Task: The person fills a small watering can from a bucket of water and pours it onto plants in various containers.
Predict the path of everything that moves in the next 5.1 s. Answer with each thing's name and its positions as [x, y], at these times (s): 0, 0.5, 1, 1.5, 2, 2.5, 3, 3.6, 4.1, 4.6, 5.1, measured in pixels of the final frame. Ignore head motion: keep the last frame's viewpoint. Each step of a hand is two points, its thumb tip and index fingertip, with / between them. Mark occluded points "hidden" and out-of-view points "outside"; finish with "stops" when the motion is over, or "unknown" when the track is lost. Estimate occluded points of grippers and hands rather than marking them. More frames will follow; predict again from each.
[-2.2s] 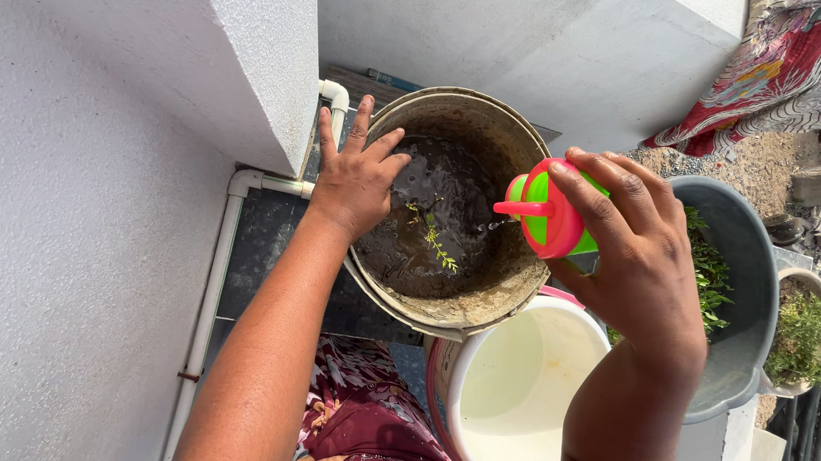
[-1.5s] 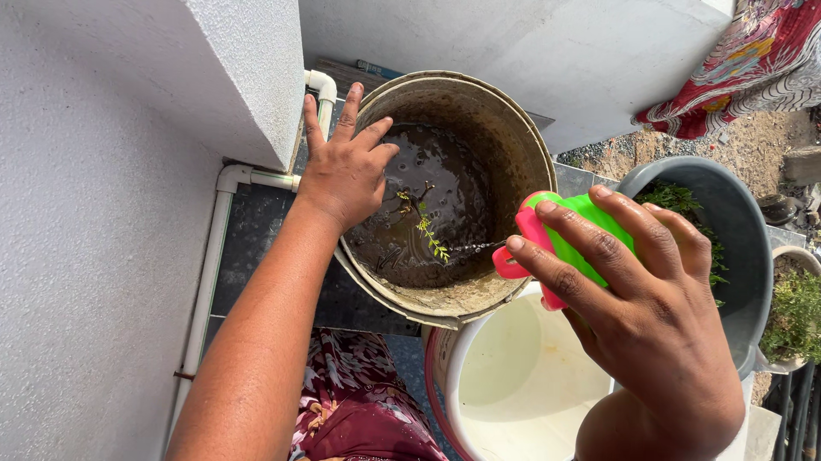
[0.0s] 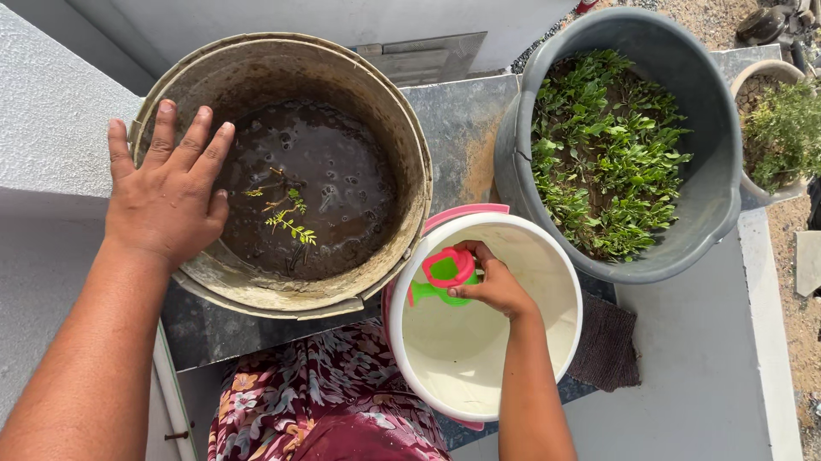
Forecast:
small green and pink watering can: [448, 274] [443, 271] [444, 272] [450, 272] [488, 272] [423, 241] [390, 237] [390, 121] [284, 105] [294, 166] [263, 109]
left hand: [219, 193]/[230, 125] [223, 195]/[228, 126] [225, 192]/[231, 127] [222, 191]/[228, 126] [218, 193]/[223, 135] [217, 190]/[223, 147] [215, 190]/[226, 157] [211, 190]/[222, 159] [191, 198]/[212, 151] [185, 191]/[211, 152] [205, 187]/[212, 154]
right hand: [450, 296]/[455, 250] [439, 274]/[453, 245] [440, 273]/[455, 248] [446, 300]/[456, 247] [482, 314]/[492, 232] [421, 300]/[441, 180] [403, 292]/[379, 182] [388, 175]/[388, 54] [300, 167]/[254, 16] [320, 228]/[257, 79] [296, 174]/[210, 16]

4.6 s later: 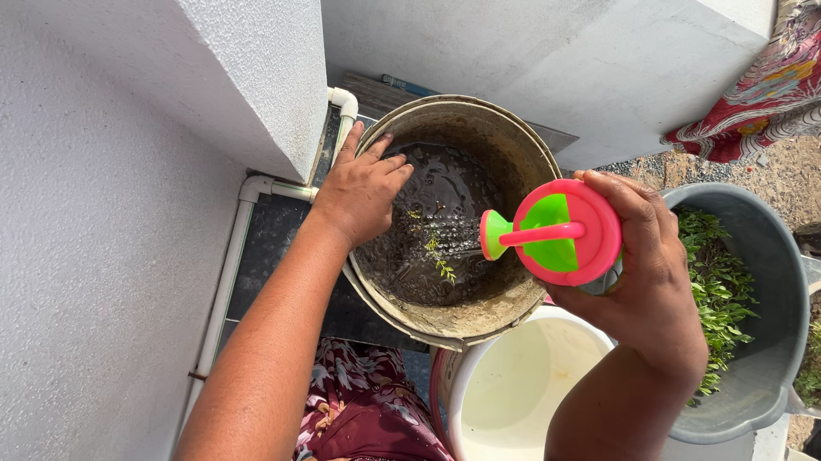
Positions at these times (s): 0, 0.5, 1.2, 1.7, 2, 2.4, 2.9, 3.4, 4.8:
small green and pink watering can: [563, 233] [568, 189] [557, 219] [565, 239] [549, 243] [573, 239] [580, 232] [612, 220] [639, 229]
left hand: [376, 188]/[408, 167] [392, 191]/[408, 170] [400, 199]/[409, 174] [405, 204]/[408, 177] [405, 203]/[409, 176] [404, 200]/[408, 177] [401, 186]/[409, 169] stops
right hand: [539, 278]/[593, 176] [541, 233]/[597, 132] [527, 255]/[557, 183] [537, 264]/[511, 251] [522, 276]/[496, 264] [519, 273]/[513, 258] [535, 275]/[545, 248] [563, 268]/[588, 231] [594, 259]/[654, 207]

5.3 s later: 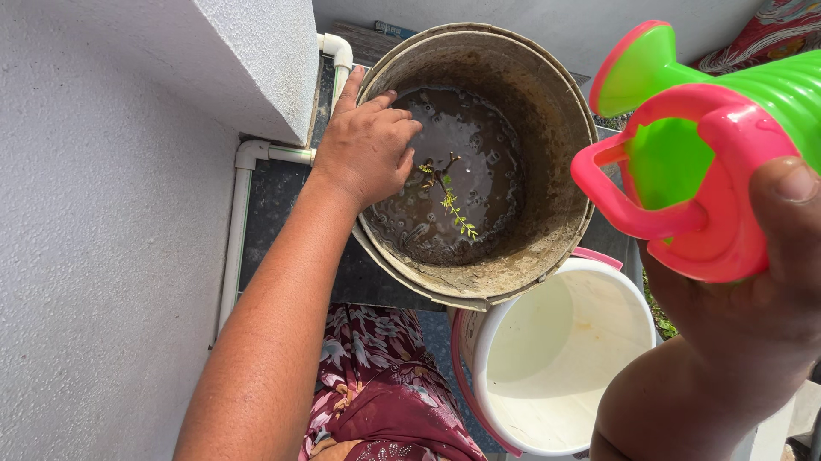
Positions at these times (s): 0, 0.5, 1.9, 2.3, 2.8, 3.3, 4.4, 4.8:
small green and pink watering can: [712, 160] [742, 180] [723, 178] [709, 182] [713, 181] [694, 187] [692, 198] [719, 207]
right hand: [657, 207]/[751, 138] [663, 205]/[758, 142] [657, 212]/[738, 171] [632, 213]/[746, 166] [628, 213]/[725, 177] [629, 221]/[727, 173] [620, 220]/[774, 190] [624, 231]/[752, 186]

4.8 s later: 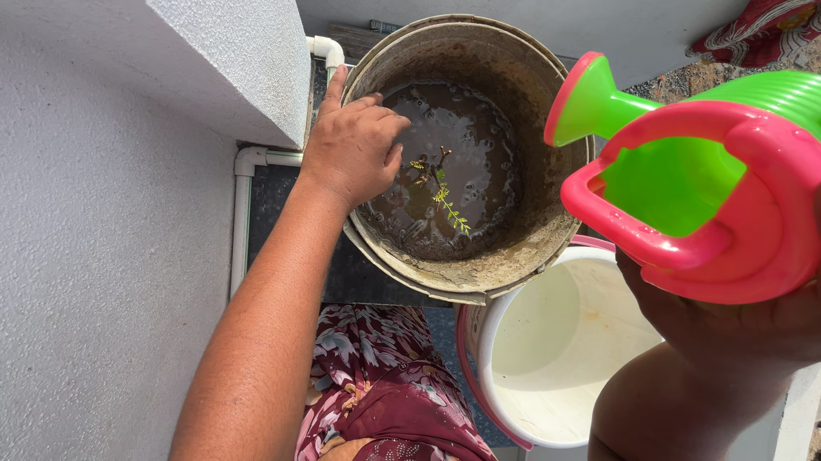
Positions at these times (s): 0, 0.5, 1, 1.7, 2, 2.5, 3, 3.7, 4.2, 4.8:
small green and pink watering can: [706, 186] [685, 189] [656, 204] [574, 308] [537, 316] [510, 307] [529, 294] [612, 346] [797, 364] [797, 326]
left hand: [391, 144]/[402, 128] [391, 143]/[401, 131] [388, 143]/[398, 131] [388, 144]/[401, 133] [383, 145]/[394, 132] [381, 149]/[391, 132] [376, 135]/[385, 125] [361, 125]/[366, 125] [621, 319]/[636, 288] [670, 269]/[659, 222]
right hand: [612, 216]/[736, 163] [615, 218]/[716, 175] [587, 215]/[746, 177] [564, 326]/[586, 272] [530, 325]/[548, 285] [502, 309]/[527, 282] [517, 296]/[552, 284] [591, 370]/[642, 324] [768, 386]/outside [765, 339]/outside

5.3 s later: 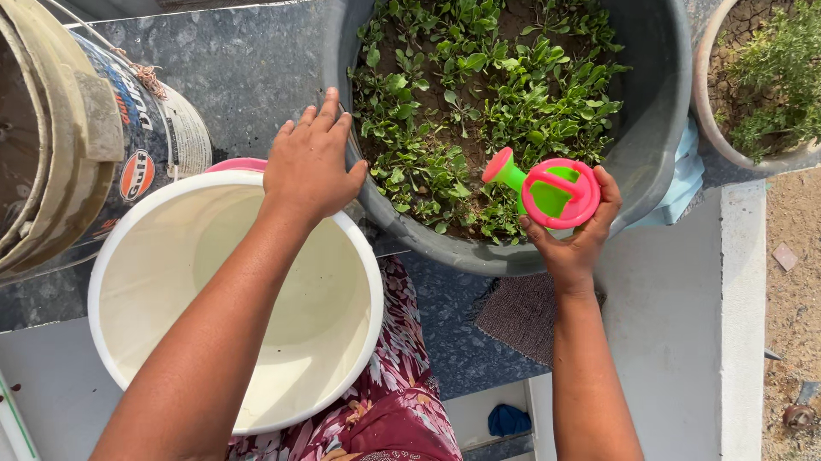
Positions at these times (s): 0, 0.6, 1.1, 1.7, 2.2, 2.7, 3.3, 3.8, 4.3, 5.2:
small green and pink watering can: [554, 193] [574, 190] [581, 139] [620, 66] [552, 31] [515, 92] [510, 95] outside outside outside
left hand: [362, 166]/[342, 112] [370, 150]/[360, 125] [376, 168]/[357, 118] [443, 188]/[388, 161] [423, 187]/[389, 152] [414, 190]/[382, 155] [404, 190]/[374, 156] [395, 191]/[369, 150] stops
right hand: [519, 220]/[594, 171] [543, 212]/[619, 176] [553, 170]/[622, 115] [599, 110]/[644, 14] [549, 75]/outside [527, 124]/[503, 48] [527, 116]/[486, 69] [524, 21]/outside outside outside

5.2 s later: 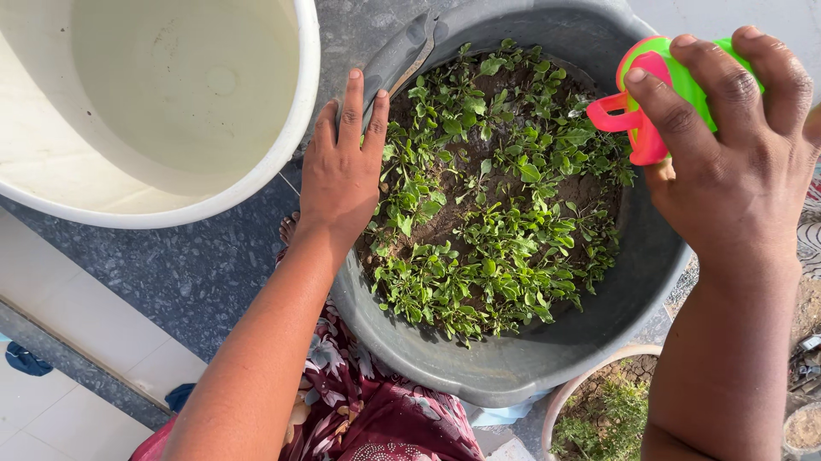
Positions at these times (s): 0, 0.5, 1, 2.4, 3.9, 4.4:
small green and pink watering can: [673, 96] [672, 120] [627, 149] [191, 68] [487, 180] [474, 245]
left hand: [349, 151]/[379, 92] [349, 153]/[379, 92] [355, 151]/[368, 100] [416, 167]/[417, 119] [339, 171]/[358, 128] [340, 172]/[356, 132]
right hand: [677, 158]/[653, 106] [658, 155]/[724, 88] [625, 208]/[725, 107] [200, 101]/[203, 5] [472, 217]/[533, 135] [466, 284]/[502, 206]

